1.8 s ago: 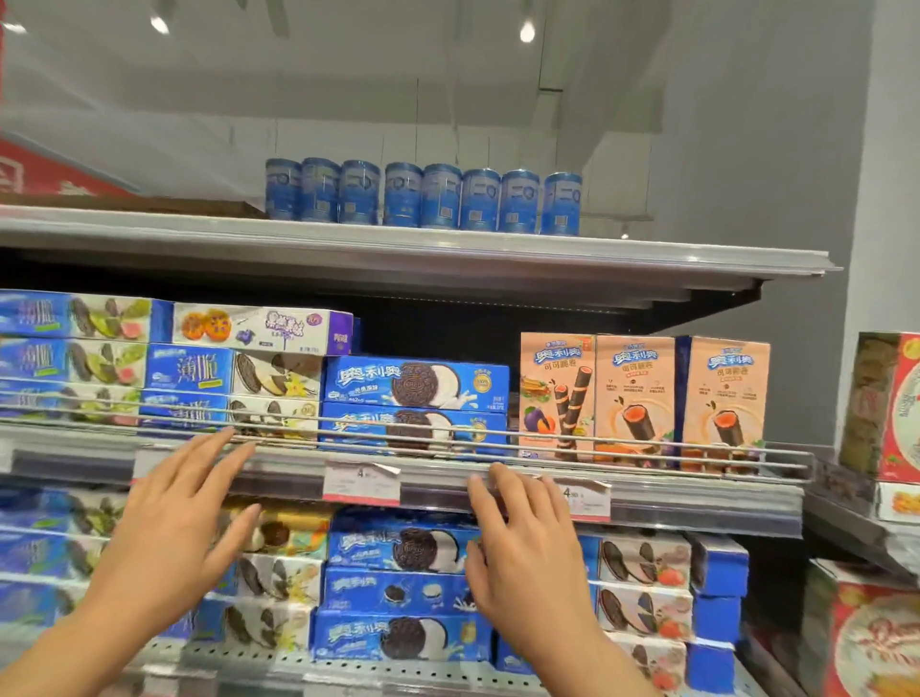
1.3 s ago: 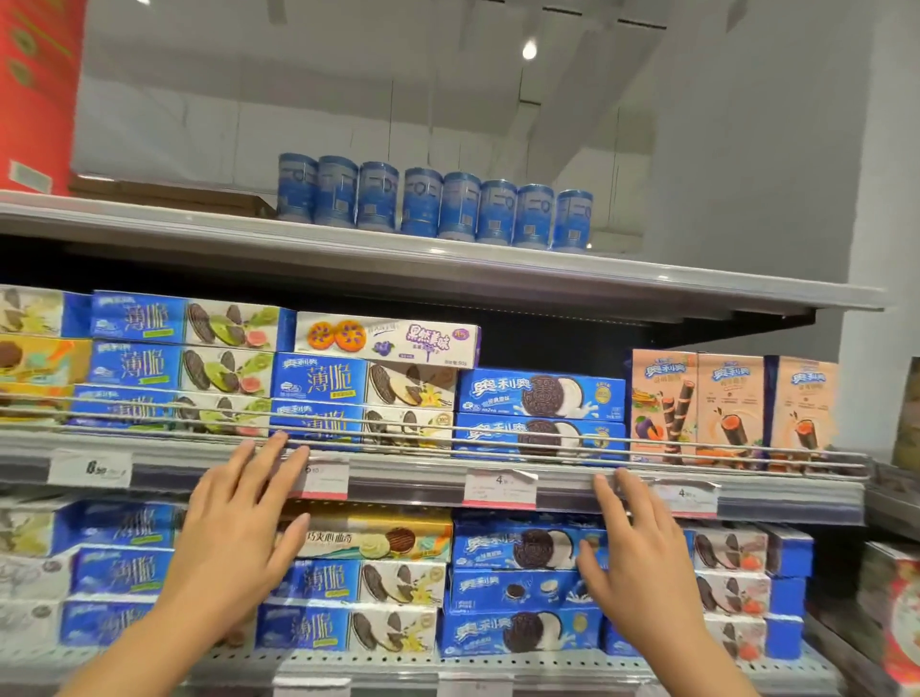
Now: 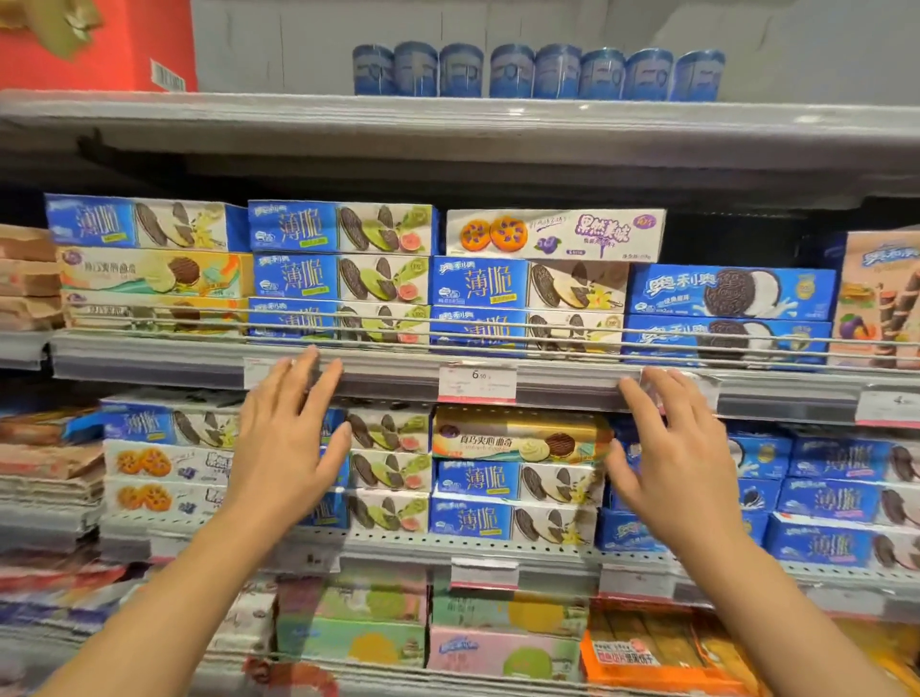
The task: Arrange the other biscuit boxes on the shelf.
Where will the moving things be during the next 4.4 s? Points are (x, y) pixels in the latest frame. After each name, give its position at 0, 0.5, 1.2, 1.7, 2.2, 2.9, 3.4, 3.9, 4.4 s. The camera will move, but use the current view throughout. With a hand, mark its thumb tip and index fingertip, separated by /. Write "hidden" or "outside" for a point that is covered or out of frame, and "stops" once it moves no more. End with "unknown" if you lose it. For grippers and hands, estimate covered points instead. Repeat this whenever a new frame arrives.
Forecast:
yellow sandwich cookie box: (520, 435) (520, 435) (525, 444) (478, 441) (365, 332) (308, 237) (149, 217) (185, 228) (133, 222)
blue and white vanilla Oreo Thins box: (144, 223) (144, 223) (144, 223) (144, 223) (167, 227) (56, 191) outside outside outside
left hand: (346, 424)/(331, 368) (327, 411)/(322, 358) (330, 400)/(323, 356) (217, 380)/(227, 343) (161, 246)/(148, 188) (27, 243)/outside outside outside outside
right hand: (615, 442)/(632, 386) (553, 470)/(551, 444) (525, 483)/(526, 433) (464, 474)/(487, 415) (313, 363)/(342, 301) (241, 279)/(222, 201) (90, 223)/(74, 184) (118, 244)/(123, 205) (80, 229)/(78, 188)

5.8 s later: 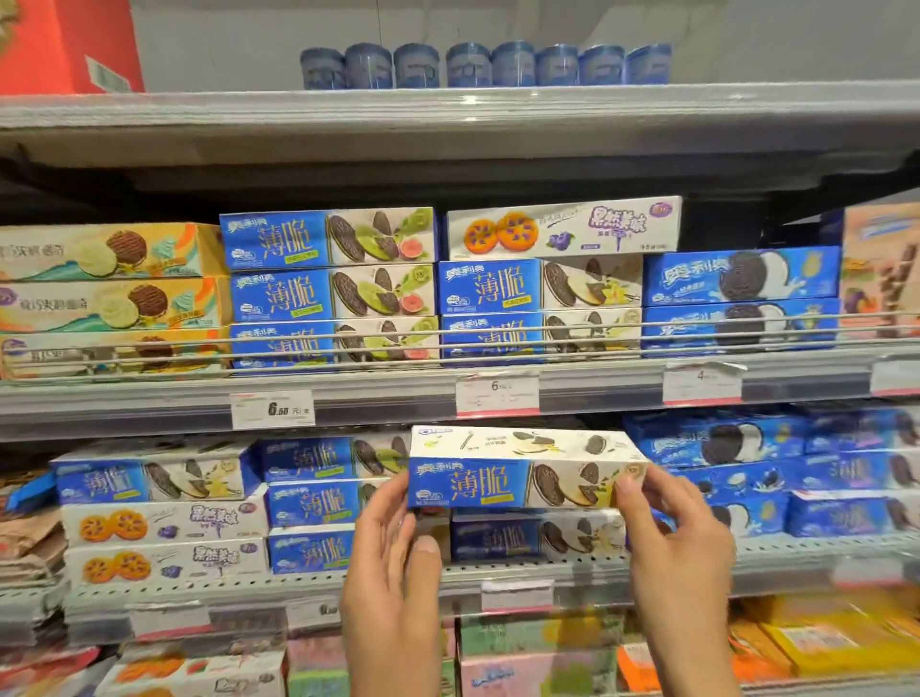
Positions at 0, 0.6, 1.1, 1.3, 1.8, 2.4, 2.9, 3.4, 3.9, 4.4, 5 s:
blue and white vanilla Oreo Thins box: (526, 471) (544, 462) (540, 455) (539, 455) (539, 446) stops
white blueberry biscuit box: (563, 228) (563, 228) (563, 228) (563, 228) (563, 228) (563, 228) (563, 228) (544, 234) (567, 232) (350, 453) (70, 616)
left hand: (423, 540)/(406, 477) (478, 499)/(463, 450) (484, 498)/(448, 462) (458, 491)/(436, 446) (430, 489)/(409, 441) (411, 476)/(405, 431) (409, 456)/(368, 384) (410, 439)/(372, 385) (410, 432)/(374, 379) (259, 542)/(257, 484) outside
right hand: (625, 476)/(626, 460) (624, 480)/(637, 445) (593, 479)/(616, 444) (606, 482)/(620, 447) (541, 474)/(553, 434) (592, 417)/(584, 397) (603, 248)/(601, 159) (605, 261)/(606, 193) (660, 258)/(664, 195) (409, 536)/(419, 453) (167, 545)/(163, 513)

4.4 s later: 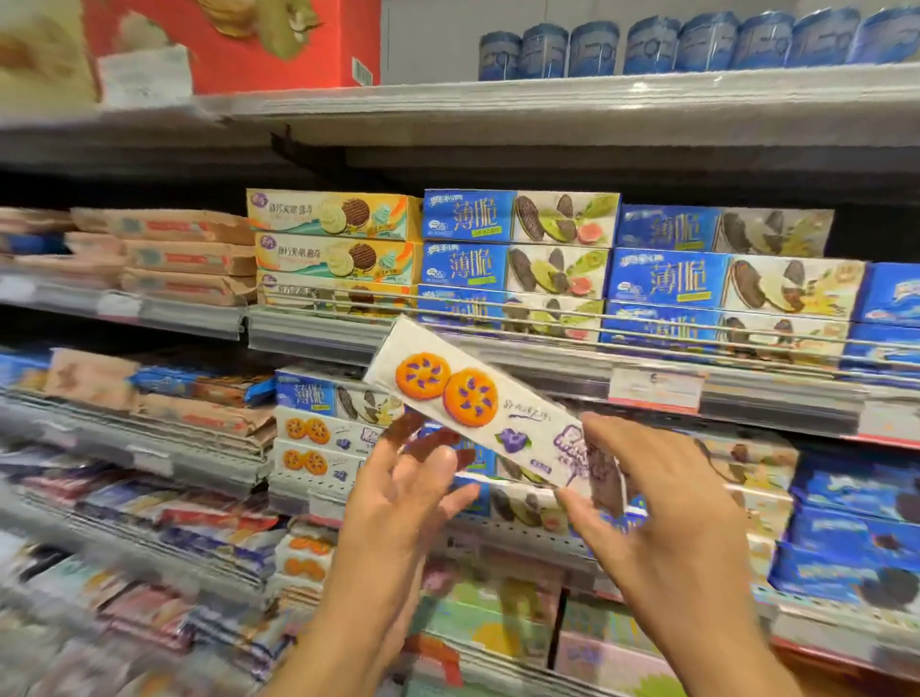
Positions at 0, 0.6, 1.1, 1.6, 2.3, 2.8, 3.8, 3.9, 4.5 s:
white blueberry biscuit box: (496, 414) (241, 480) (200, 449) (208, 441) (439, 401) (486, 402) (425, 408) (415, 415) (317, 419)
blue and white vanilla Oreo Thins box: (335, 398) (335, 398) (343, 395) (328, 397) (776, 237) (755, 226) stops
left hand: (458, 459)/(444, 417) (195, 488)/(194, 475) (154, 454)/(174, 436) (175, 441)/(191, 429) (417, 421)/(412, 390) (472, 416)/(458, 394) (408, 424)/(406, 404) (395, 430)/(397, 412) (280, 430)/(239, 398)
right hand: (567, 491)/(584, 422) (359, 450)/(357, 425) (373, 428)/(370, 399) (344, 433)/(348, 388) (818, 285)/(846, 215) (801, 267)/(806, 214) (545, 470)/(562, 442) (508, 472)/(532, 440) (395, 464)/(415, 441)

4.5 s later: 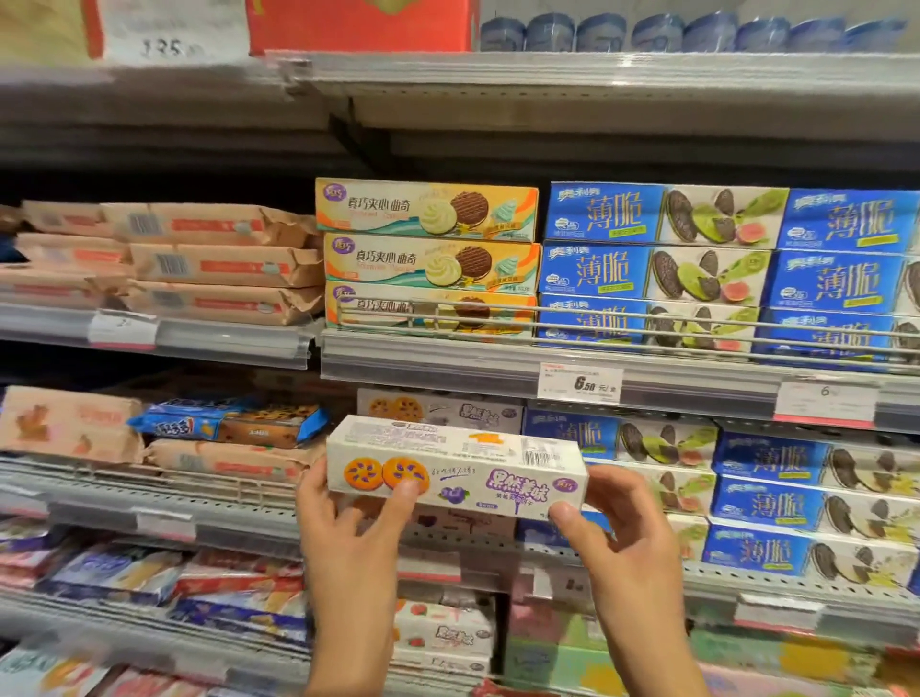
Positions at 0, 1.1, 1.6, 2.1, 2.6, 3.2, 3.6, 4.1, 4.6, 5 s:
white blueberry biscuit box: (456, 467) (423, 434) stops
left hand: (414, 486)/(346, 447) (362, 445)/(345, 409) (365, 443)/(324, 393) (488, 481)/(480, 414) (491, 478)/(483, 418) (570, 481)/(573, 417) (650, 485)/(640, 412) (631, 494)/(633, 422) (643, 495)/(644, 429) (695, 651)/(652, 587)
right hand: (554, 513)/(578, 484) (512, 444)/(524, 431) (538, 437)/(542, 439) (559, 472)/(578, 420) (563, 473)/(577, 422) (698, 476)/(701, 426) (740, 503)/(757, 433) (748, 503)/(764, 440) (762, 492)/(775, 438) outside/(896, 682)

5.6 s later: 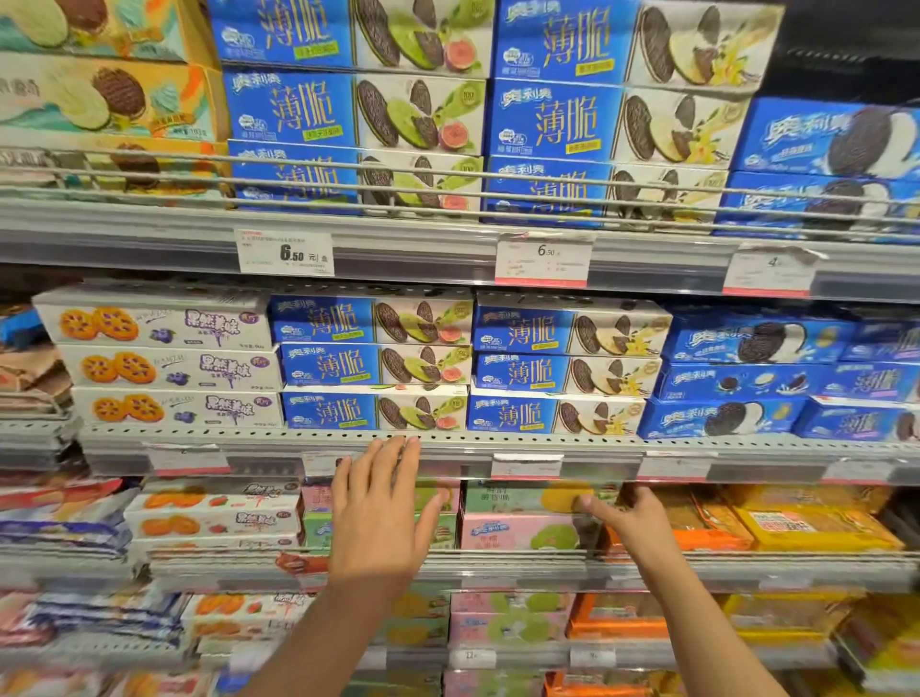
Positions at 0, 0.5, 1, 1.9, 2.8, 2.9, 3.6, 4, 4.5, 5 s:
green biscuit box: (529, 499) (559, 506) (470, 606) (394, 580) (474, 531) (463, 529) (411, 503) (392, 497) (381, 494) (375, 496)
pink and green biscuit box: (379, 499) (379, 499) (381, 501) (359, 526) (330, 645) (355, 642) (391, 605) (376, 595) (377, 593) (367, 601)
left hand: (435, 491)/(407, 450) (438, 471)/(415, 445) (323, 527)/(292, 496) (296, 561)/(282, 505) (256, 661)/(273, 579) (281, 656)/(304, 573) (327, 617)/(341, 548) (331, 609)/(339, 545) (320, 605)/(329, 541) (308, 617)/(309, 555)
right hand: (580, 499)/(601, 489) (601, 520)/(619, 495) (524, 611)/(525, 544) (446, 586)/(458, 527) (509, 566)/(542, 518) (498, 557)/(527, 513) (445, 515)/(480, 486) (436, 495)/(470, 487) (433, 502)/(452, 486) (449, 518)/(468, 488)

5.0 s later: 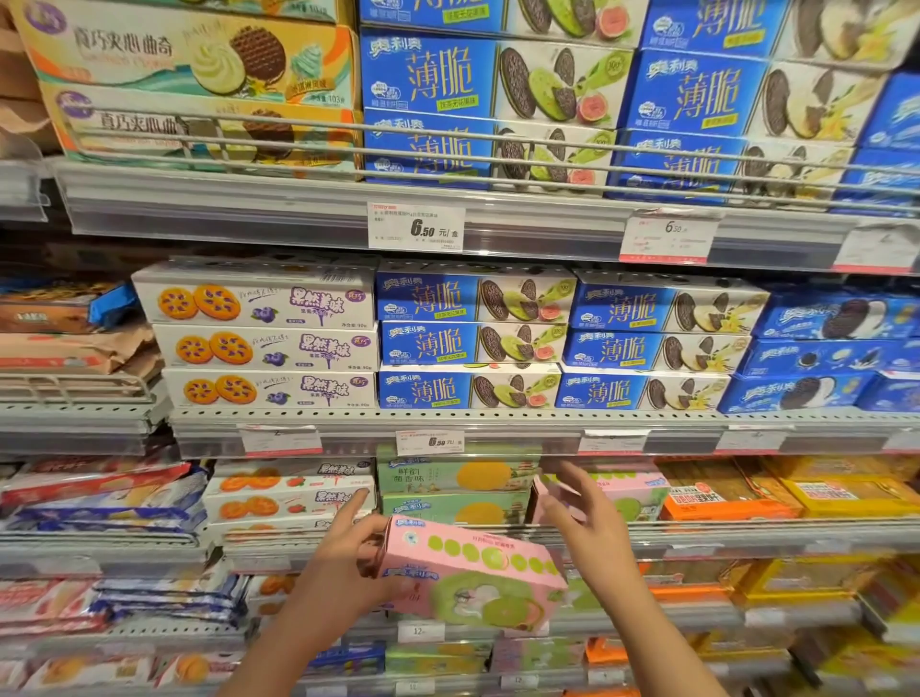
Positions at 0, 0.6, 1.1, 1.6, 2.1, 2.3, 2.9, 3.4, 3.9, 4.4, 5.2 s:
pink and green biscuit box: (471, 575) (577, 569) (720, 515) (682, 489) (670, 484) (661, 481) (633, 477) (618, 472) (625, 474) stops
left hand: (416, 592)/(410, 533) (506, 570)/(492, 514) (607, 537)/(591, 477) (599, 543)/(579, 484) (607, 516)/(589, 479) (605, 512)/(597, 468) (611, 505)/(571, 457) (602, 508)/(558, 455) (516, 516)/(494, 465) (315, 489)/(285, 430) (236, 454)/(239, 405)
right hand: (541, 494)/(553, 465) (646, 612)/(662, 571) (792, 558)/(803, 524) (743, 503)/(744, 468) (725, 501)/(729, 468) (712, 489)/(715, 462) (689, 493)/(696, 463) (678, 500)/(675, 463) (612, 509)/(591, 457) (533, 498)/(536, 432) (358, 381)/(353, 292)

